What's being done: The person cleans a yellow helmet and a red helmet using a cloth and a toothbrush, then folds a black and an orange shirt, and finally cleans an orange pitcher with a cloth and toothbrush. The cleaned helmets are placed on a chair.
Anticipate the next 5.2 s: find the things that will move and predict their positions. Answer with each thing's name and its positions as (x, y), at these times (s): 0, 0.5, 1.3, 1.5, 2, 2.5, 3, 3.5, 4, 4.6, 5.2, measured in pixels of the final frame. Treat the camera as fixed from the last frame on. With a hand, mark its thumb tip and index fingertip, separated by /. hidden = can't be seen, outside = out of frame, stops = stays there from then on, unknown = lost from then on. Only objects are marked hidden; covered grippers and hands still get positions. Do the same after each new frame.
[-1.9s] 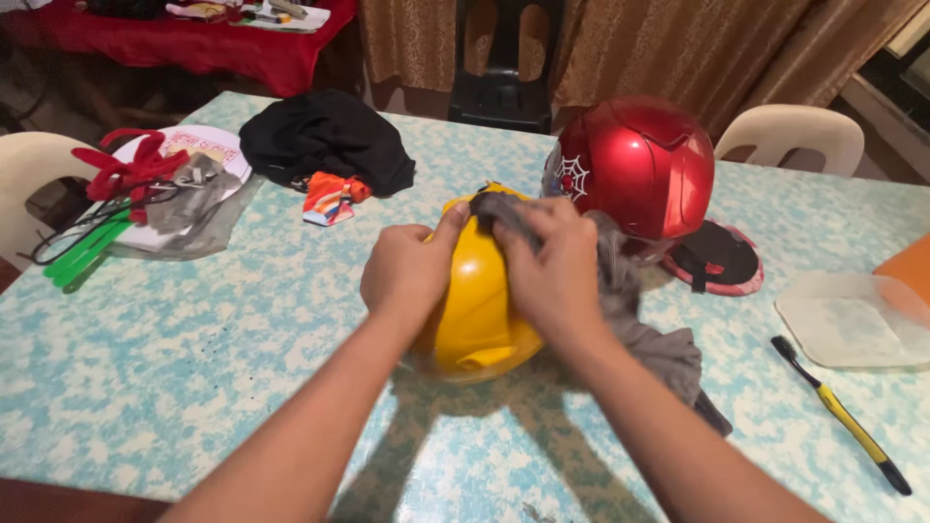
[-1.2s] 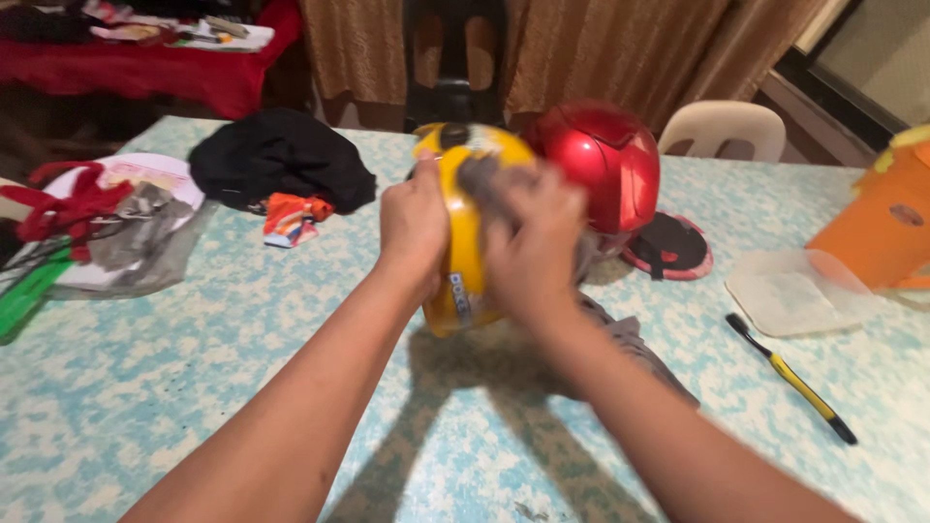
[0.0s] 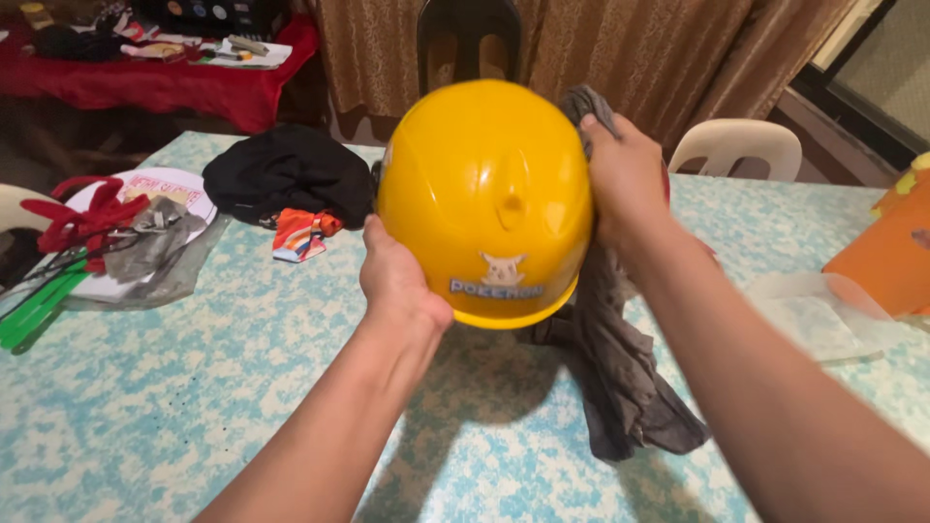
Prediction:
yellow Pokemon helmet: (487, 203) (493, 242) (478, 252) (423, 207) (430, 166) (466, 145) outside hidden hidden hidden hidden
gray cloth: (613, 327) (616, 321) (592, 337) (560, 305) (563, 351) (573, 356) stops
left hand: (370, 220)/(413, 205) (384, 198)/(439, 216) (420, 193)/(425, 256) (366, 158)/(414, 200) (358, 183)/(383, 157) (352, 148)/(406, 135) (853, 284)/(894, 348) outside unknown
right hand: (583, 114)/(572, 108) (565, 131)/(556, 131) (512, 144)/(504, 133) (428, 225)/(408, 171) (490, 142)/(489, 112) (569, 255)/(574, 271) outside unknown

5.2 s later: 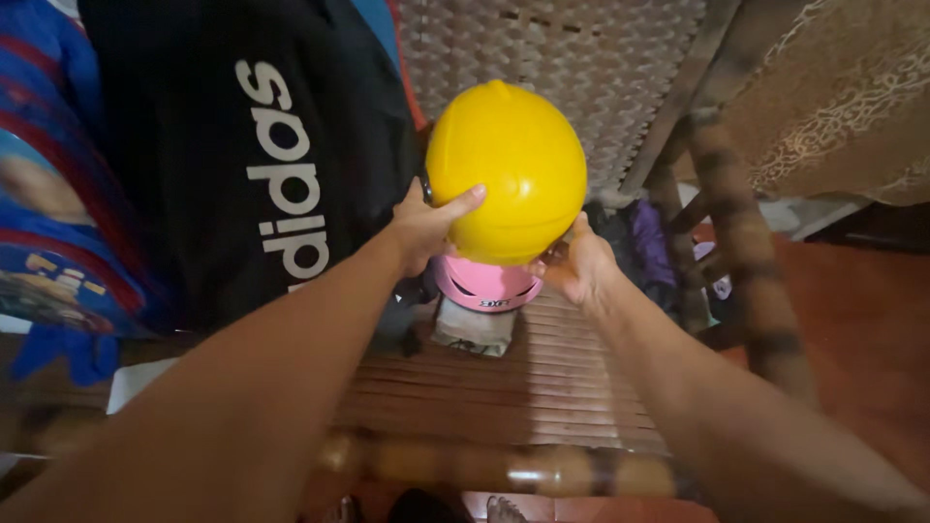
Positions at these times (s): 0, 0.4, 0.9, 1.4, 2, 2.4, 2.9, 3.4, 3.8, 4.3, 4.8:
yellow Pokemon helmet: (506, 171) (526, 197) (498, 222) (463, 313) (520, 317) (520, 317) hidden hidden hidden hidden hidden
left hand: (482, 194)/(416, 178) (500, 198)/(460, 180) (477, 231)/(466, 222) (437, 249)/(410, 227) (363, 328)/(311, 283) (231, 409)/(160, 347) outside unknown
right hand: (581, 214)/(547, 216) (589, 226)/(558, 236) (550, 247)/(538, 259) (497, 270)/(494, 255) (459, 315)/(469, 267) (296, 368)/(300, 304) outside unknown

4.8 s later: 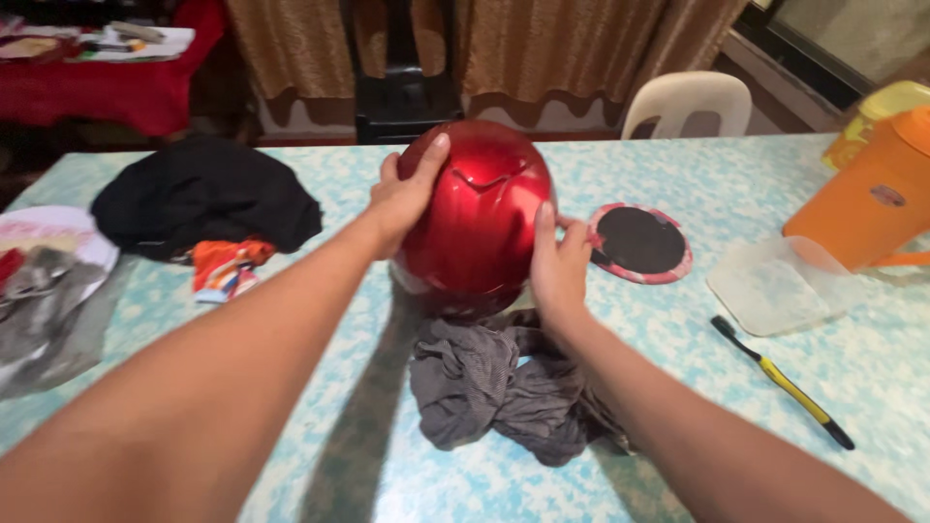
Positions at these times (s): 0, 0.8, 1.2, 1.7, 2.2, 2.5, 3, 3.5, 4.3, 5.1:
gray cloth: (509, 389) (513, 367) (480, 369) (448, 378) (486, 372) (471, 360) (448, 393) (547, 370) (532, 373) (514, 390)
red helmet with spider web sticker: (474, 218) (425, 252) (452, 271) (439, 276) (446, 266) (438, 278) (452, 262) (475, 276) (460, 277) (440, 279)
left hand: (439, 144)/(392, 155) (451, 238)/(442, 148) (442, 164)/(438, 168) (435, 156)/(432, 174) (422, 160)/(409, 176) (424, 168)/(420, 185) (428, 163)/(419, 178) (453, 191)/(421, 171) (453, 193)/(426, 164) (446, 196)/(414, 167)
right hand: (549, 210)/(557, 219) (615, 204)/(624, 209) (461, 192)/(464, 163) (459, 230)/(470, 184) (540, 204)/(541, 227) (447, 177)/(456, 173) (482, 268)/(532, 221) (555, 172)/(545, 197) (501, 150)/(491, 175) (502, 185)/(501, 214)

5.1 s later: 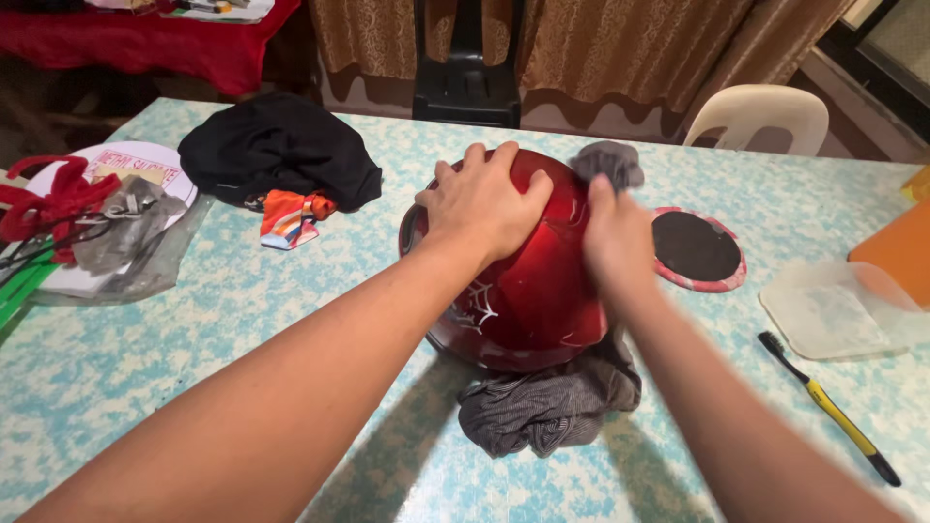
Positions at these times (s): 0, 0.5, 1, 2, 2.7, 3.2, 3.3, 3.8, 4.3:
gray cloth: (581, 381) (599, 371) (596, 407) stops
red helmet with spider web sticker: (511, 261) (516, 263) (558, 261) (630, 277) (626, 274) (613, 269) (601, 265) (578, 253) (573, 250)
yellow and black toothbrush: (828, 405) (828, 405) (828, 405) outside outside (812, 329) (799, 310) (757, 295) (775, 299)
left hand: (542, 180)/(509, 148) (535, 193)/(497, 158) (580, 192)/(555, 153) (700, 210)/(646, 165) (693, 216)/(671, 168) (683, 212)/(658, 162) (662, 213)/(644, 165) (621, 173)/(612, 145) (619, 170)/(612, 145)
right hand: (597, 176)/(586, 206) (597, 175)/(566, 205) (744, 317)/(723, 333) (889, 344)/(866, 323) (911, 387)/(912, 363) (736, 327)/(729, 305) (715, 304)/(710, 289) (696, 288)/(695, 270) (706, 282)/(701, 262)

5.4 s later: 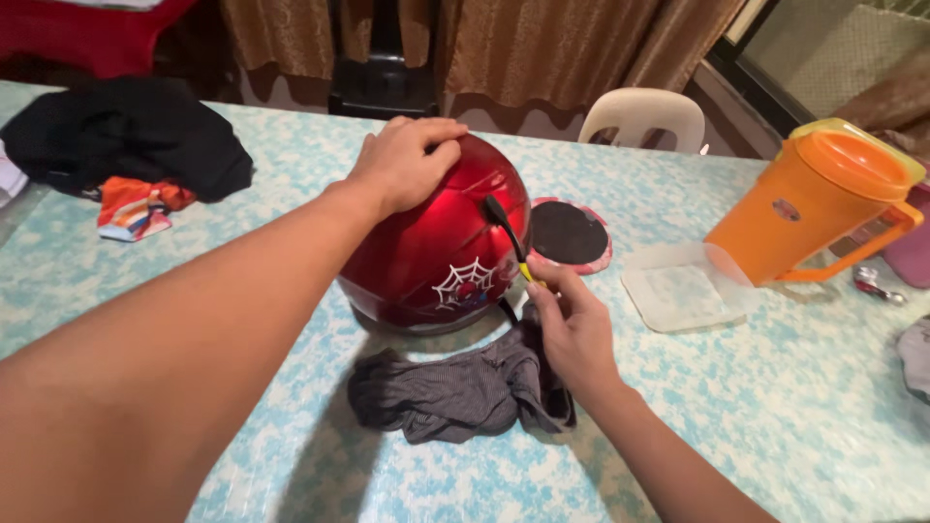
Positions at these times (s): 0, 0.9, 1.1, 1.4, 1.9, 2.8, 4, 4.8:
red helmet with spider web sticker: (433, 232) (447, 234) (438, 240) (438, 234) (429, 232) (420, 250) (410, 235) (395, 241)
yellow and black toothbrush: (525, 269) (524, 279) (537, 238) (541, 248) (518, 260) (519, 248) (504, 206) (474, 180)
left hand: (464, 145)/(471, 130) (465, 151)/(470, 137) (469, 159)/(465, 138) (464, 152)/(456, 134) (455, 148)/(442, 132) (450, 173)/(465, 157) (414, 130)/(399, 134) (438, 159)/(406, 113)
right hand: (546, 305)/(544, 282) (531, 297)/(531, 281) (542, 264)/(543, 251) (544, 269)/(547, 259) (521, 283)/(527, 269) (528, 267)/(531, 255) (501, 218)/(500, 207) (495, 204)/(495, 195)

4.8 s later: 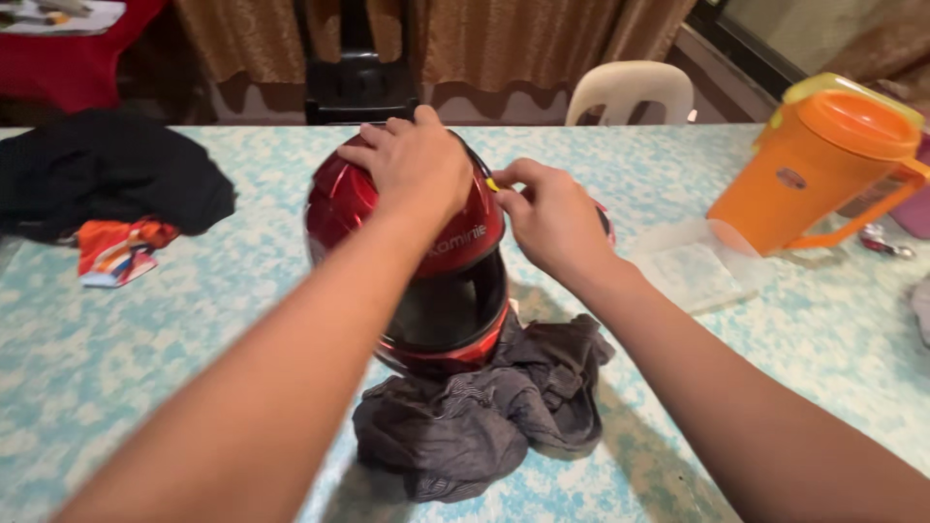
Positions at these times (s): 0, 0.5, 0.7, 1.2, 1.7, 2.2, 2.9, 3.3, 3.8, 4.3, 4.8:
gray cloth: (480, 410) (480, 410) (480, 410) (480, 410) (480, 410) (480, 410) (563, 296) (455, 339) (424, 332) (404, 314) (489, 291)
red helmet with spider web sticker: (411, 250) (419, 251) (420, 248) (407, 248) (415, 246) (413, 250) (418, 238) (394, 253) (387, 258) (383, 255) (417, 255)
yellow and black toothbrush: (491, 183) (504, 188) (518, 249) (516, 291) (531, 249) (567, 273) (548, 266) (525, 257) stops
left hand: (450, 162)/(413, 115) (436, 144)/(425, 134) (434, 139)/(426, 133) (435, 140)/(422, 129) (435, 137)/(424, 133) (437, 144)/(428, 138) (452, 153)/(437, 140) (415, 123)/(409, 118) (433, 111)/(392, 94) (424, 97)/(376, 85) (438, 96)/(400, 87)
right hand: (514, 206)/(513, 196) (513, 208)/(514, 193) (525, 262)/(524, 238) (526, 307)/(524, 286) (526, 262)/(529, 244) (569, 270)/(565, 246) (613, 97)/(604, 119) (437, 134)/(432, 125) (440, 186)/(439, 162) (429, 211)/(450, 163) (457, 105)/(453, 133)

